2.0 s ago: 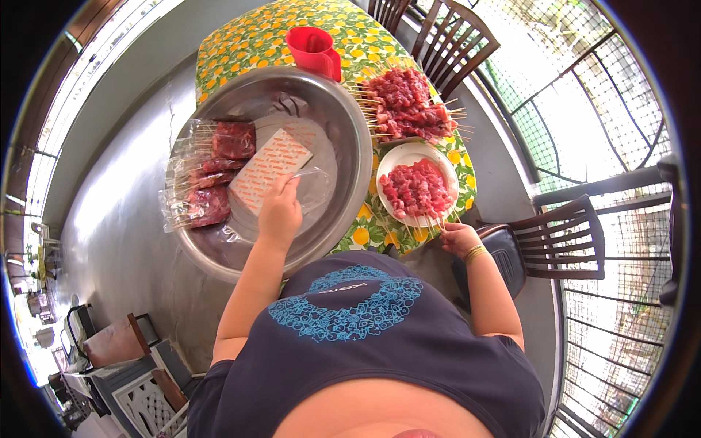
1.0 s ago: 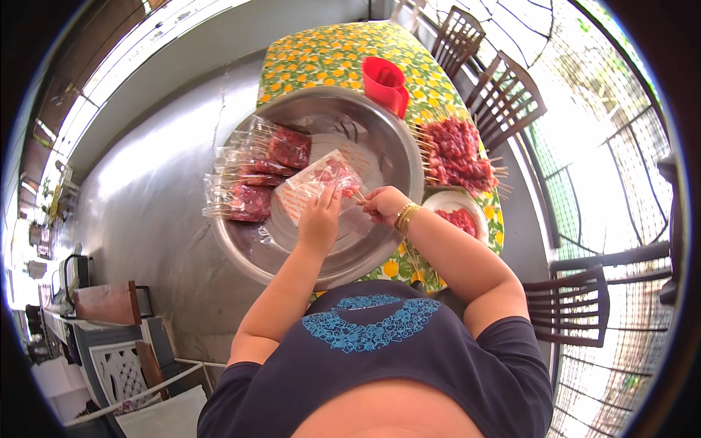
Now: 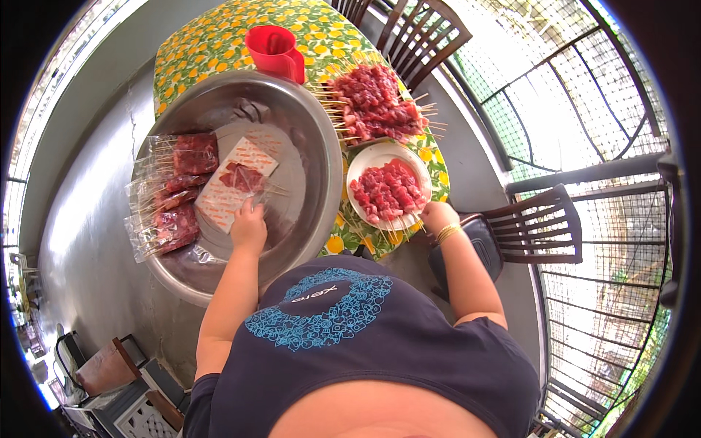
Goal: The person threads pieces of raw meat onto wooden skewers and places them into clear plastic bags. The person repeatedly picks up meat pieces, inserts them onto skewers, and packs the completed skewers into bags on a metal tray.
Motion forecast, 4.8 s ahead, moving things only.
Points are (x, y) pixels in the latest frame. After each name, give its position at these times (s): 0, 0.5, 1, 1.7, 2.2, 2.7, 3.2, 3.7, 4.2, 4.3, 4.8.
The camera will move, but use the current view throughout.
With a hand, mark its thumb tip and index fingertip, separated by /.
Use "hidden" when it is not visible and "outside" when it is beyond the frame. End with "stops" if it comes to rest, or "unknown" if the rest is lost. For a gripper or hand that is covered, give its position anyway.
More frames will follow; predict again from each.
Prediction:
bunch of raw meat skewers: (403, 186) (401, 186) (401, 186) (401, 188) (403, 189) (391, 178) (277, 192) (250, 184) hidden hidden hidden
left hand: (258, 217)/(261, 207) (253, 218)/(255, 205) (254, 217)/(256, 205) (254, 211)/(256, 200) (253, 205)/(256, 195) (252, 205)/(255, 187) (253, 200)/(256, 181) (265, 209)/(266, 194) (257, 206)/(251, 197) (258, 207)/(252, 202) (255, 205)/(249, 204)
right hand: (421, 215)/(426, 216) (417, 219)/(416, 223) (418, 219)/(417, 217) (425, 219)/(423, 214) (424, 217)/(423, 216) (419, 217)/(415, 215) (308, 191)/(308, 195) (277, 213)/(282, 214) (415, 169)/(421, 175) (416, 209)/(422, 212) (400, 223)/(404, 229)

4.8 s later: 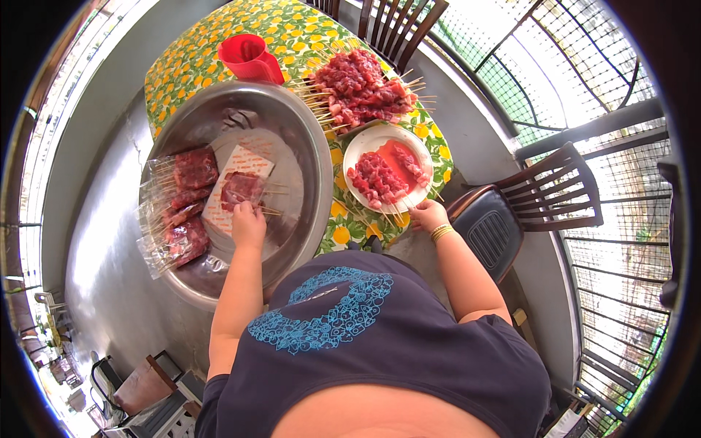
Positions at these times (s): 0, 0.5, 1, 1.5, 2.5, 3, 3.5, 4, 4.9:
bunch of raw meat skewers: (382, 177) (392, 175) (393, 179) (395, 181) (280, 196) (253, 192) hidden hidden hidden
bunch of raw meat skewers: hidden hidden hidden hidden hidden hidden hidden (376, 180) (389, 172)
right hand: (407, 205)/(412, 211) (419, 203)/(423, 203) (422, 200)/(426, 200) (423, 208)/(423, 207) (321, 195)/(317, 198) (285, 206)/(294, 199) (292, 158)/(296, 156) (397, 218)/(401, 220) (407, 197)/(410, 199)

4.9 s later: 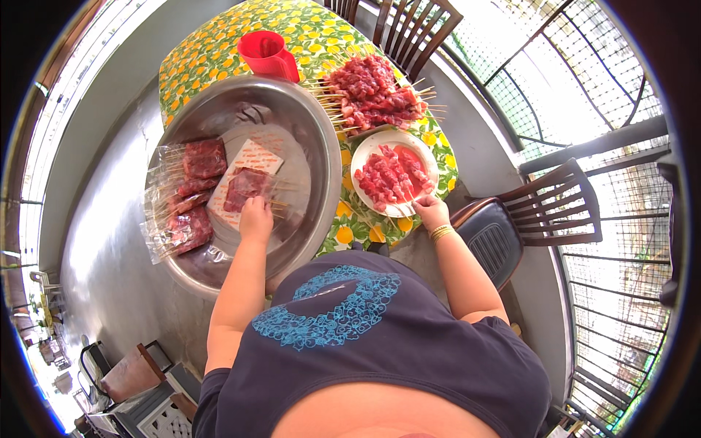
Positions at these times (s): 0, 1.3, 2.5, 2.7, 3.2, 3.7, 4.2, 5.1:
clear plastic bag: (248, 191) (248, 190) (247, 191) (247, 191) (247, 191) (253, 192) (265, 210) (270, 232)
bunch of raw meat skewers: (395, 176) (393, 187) (274, 198) (265, 191) (251, 190) hidden hidden hidden
left hand: (268, 205)/(263, 203) (268, 202)/(266, 202) (261, 198)/(259, 196) (265, 199)/(264, 198) (273, 200)/(271, 201) (271, 205)/(267, 207) (247, 220)/(244, 214) (239, 227)/(237, 224)
right hand: (411, 203)/(414, 205) (418, 219)/(417, 213) (315, 199)/(313, 201) (305, 197)/(302, 199) (296, 170)/(294, 167) (280, 178)/(272, 179) (271, 192)/(277, 184) (264, 207)/(265, 193)

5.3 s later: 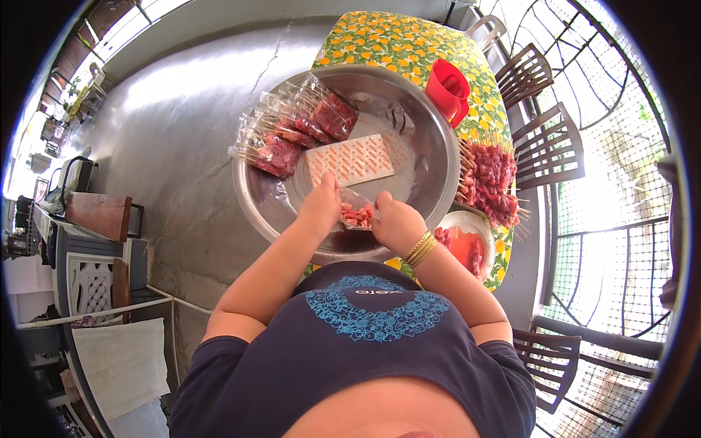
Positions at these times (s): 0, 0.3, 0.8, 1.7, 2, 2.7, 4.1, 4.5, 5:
clear plastic bag: (356, 214) (364, 211) (355, 209) (363, 188) (356, 179) (363, 157) (347, 107) stops
clear plastic bag: hidden hidden hidden hidden hidden hidden hidden (381, 164) (402, 149)
left hand: (336, 190)/(331, 185) (346, 204)/(339, 195) (330, 206)/(327, 200) (355, 188)/(368, 178) (339, 180)/(357, 172) (360, 144)/(357, 145) (339, 145)/(355, 135) (351, 185)/(357, 163) (355, 181)/(356, 158)
right hand: (377, 216)/(385, 208) (387, 191)/(391, 187) (386, 197)/(391, 192) (404, 194)/(409, 174) (369, 190)/(365, 177) (414, 210)/(410, 203) (389, 158)/(392, 156) (389, 166)/(397, 165) (419, 124)/(422, 132)

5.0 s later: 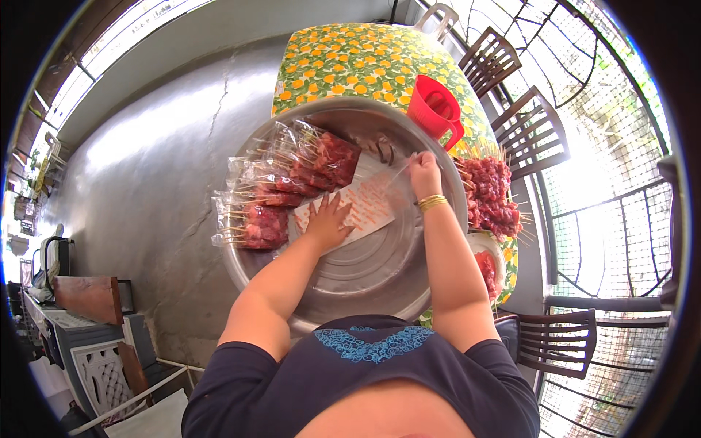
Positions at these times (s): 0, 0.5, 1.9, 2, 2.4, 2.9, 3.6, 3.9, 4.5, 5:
clear plastic bag: (396, 186) (411, 200) (427, 286) (433, 281) (450, 297) (435, 300) (419, 271) (421, 254) (382, 249) (356, 258)
left hand: (352, 228)/(346, 201) (363, 217)/(374, 210) (398, 289)/(400, 285) (400, 289)/(401, 287) (424, 311)/(427, 306) (414, 297)/(403, 287) (386, 289)/(393, 287) (385, 281)/(401, 264) (375, 291)/(394, 277) (337, 267)/(351, 250)
right hand: (410, 155)/(414, 162) (495, 185)/(489, 186) (442, 290)/(438, 285) (445, 308)/(439, 310) (469, 263)/(463, 274) (442, 319)/(455, 292) (435, 283)/(442, 272) (404, 303)/(402, 289) (365, 278)/(359, 260) (472, 300)/(476, 303)

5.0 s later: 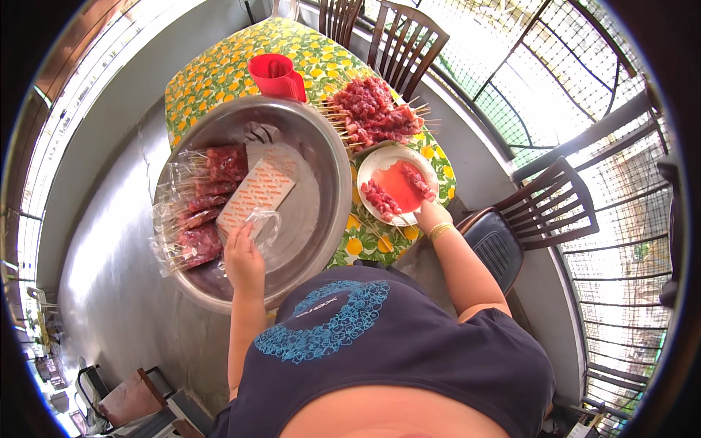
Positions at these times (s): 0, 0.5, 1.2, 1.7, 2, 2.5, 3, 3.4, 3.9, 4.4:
clear plastic bag: (259, 228) (282, 213) (283, 218) (292, 209) (301, 184) (321, 157) (277, 171) (250, 193) (254, 200) (255, 199)
bunch of raw meat skewers: (380, 199) (382, 196) (386, 192) (386, 192) (389, 196) (395, 175) (289, 161) (255, 183) (258, 191) (258, 191)
left hand: (248, 243)/(249, 223) (270, 229)/(272, 210) (270, 231)/(270, 213) (280, 220)/(282, 203) (291, 200)/(295, 176) (329, 178)/(334, 151) (305, 201)/(306, 171) (262, 218)/(263, 202) (273, 226)/(276, 216) (272, 216)/(274, 203)
right hand: (416, 211)/(424, 212) (394, 232)/(405, 225) (401, 228)/(402, 226) (403, 230)/(401, 226) (406, 231)/(401, 228) (424, 220)/(417, 217) (331, 183)/(326, 184) (293, 192)/(290, 193) (362, 135)/(360, 132) (437, 214)/(440, 213)

